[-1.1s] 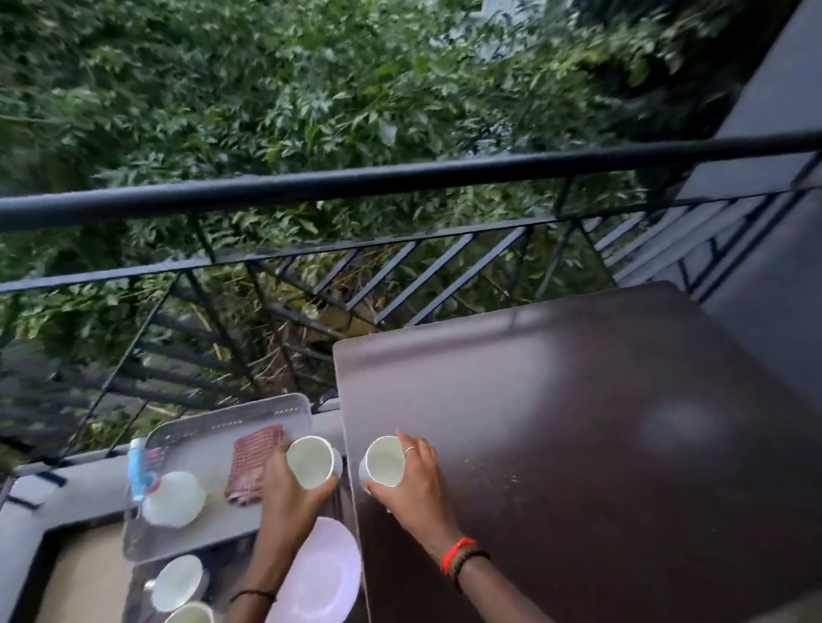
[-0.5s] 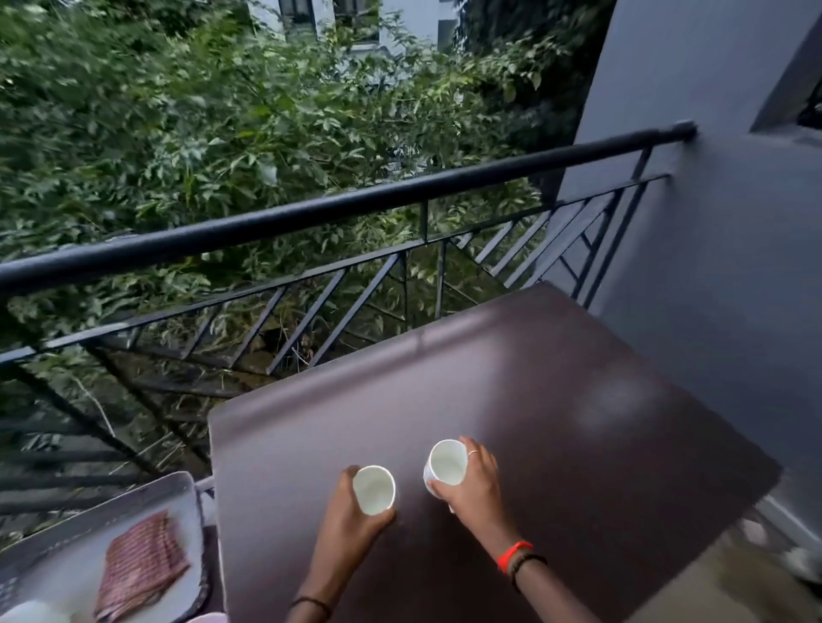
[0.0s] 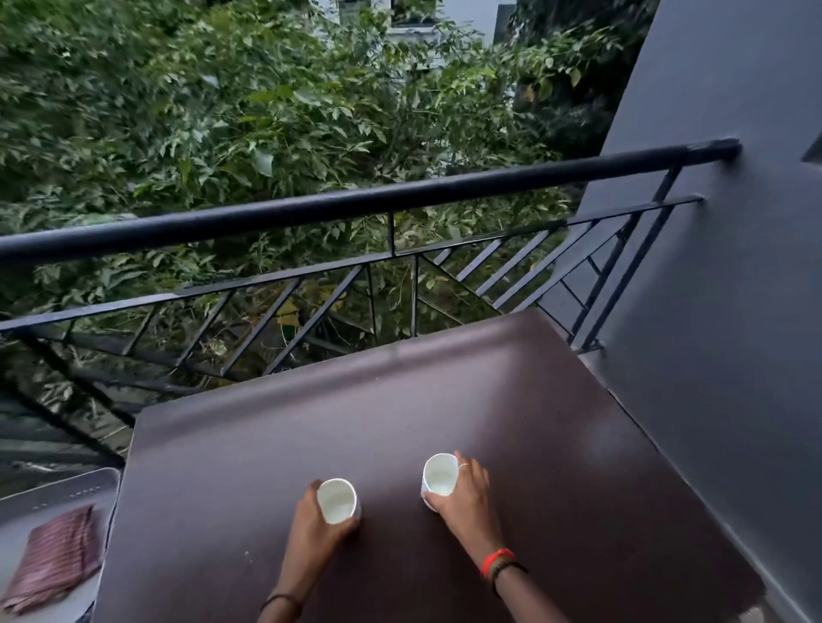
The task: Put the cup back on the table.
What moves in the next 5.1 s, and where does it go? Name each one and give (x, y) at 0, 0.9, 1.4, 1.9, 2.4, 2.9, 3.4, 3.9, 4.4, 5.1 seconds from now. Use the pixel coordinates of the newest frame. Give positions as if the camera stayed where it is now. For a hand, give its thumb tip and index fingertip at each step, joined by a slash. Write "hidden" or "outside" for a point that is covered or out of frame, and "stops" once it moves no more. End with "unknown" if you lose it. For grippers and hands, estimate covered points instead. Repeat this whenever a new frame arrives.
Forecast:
small white cup: (338, 502) (350, 483) stops
small white cup: (439, 478) (441, 438) stops
floral patterned mug: outside outside outside outside outside outside outside outside (248, 609) (388, 551)
small white cup: outside outside outside outside outside outside outside outside (333, 592) (481, 542)
left hand: (359, 520)/(338, 492) (335, 469)/(292, 457) outside outside outside outside outside outside outside/(239, 594) (417, 584)/(365, 523)
right hand: (422, 500)/(454, 463) (403, 449)/(440, 402) (182, 522)/(193, 482) outside outside outside outside outside outside/(317, 553) (489, 575)/(454, 518)

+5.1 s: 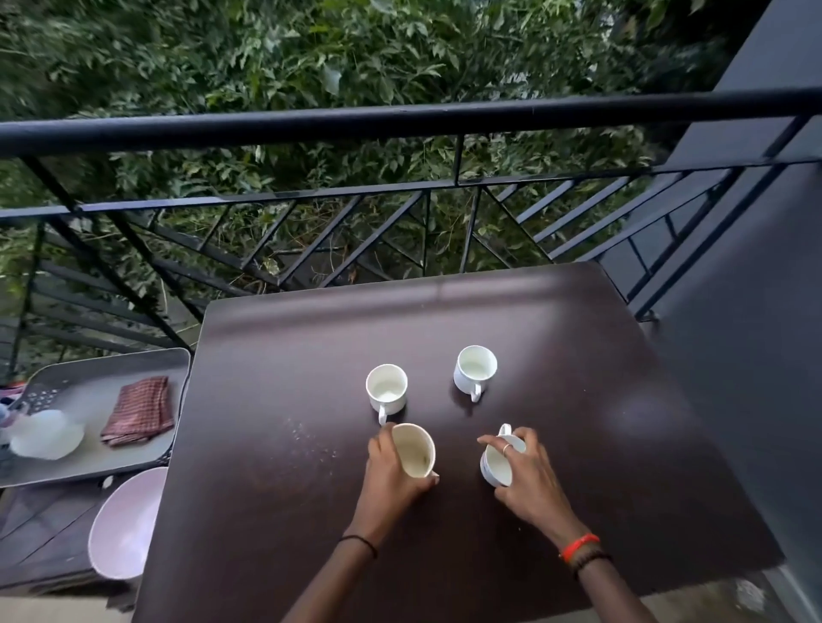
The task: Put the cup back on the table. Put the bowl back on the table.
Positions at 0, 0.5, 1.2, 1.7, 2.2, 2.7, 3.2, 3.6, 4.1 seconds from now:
pink bowl: (130, 523) (130, 523) (130, 523) (132, 521) (109, 529) (61, 491) (301, 383) (528, 384) (580, 393)
left hand: (437, 481)/(396, 425) (442, 478)/(383, 416) (49, 509)/(59, 509) (102, 552)/(99, 570) (56, 566)/(58, 585) (8, 509)/(12, 514) (238, 384)/(245, 394) (458, 376)/(462, 389) (520, 384)/(520, 392)
right hand: (504, 489)/(478, 436) (506, 481)/(482, 424) (175, 452)/(167, 457) (153, 477)/(165, 476) (158, 482)/(169, 478) (147, 445)/(155, 440) (370, 372)/(371, 363) (590, 388)/(585, 377) (636, 404)/(626, 396)

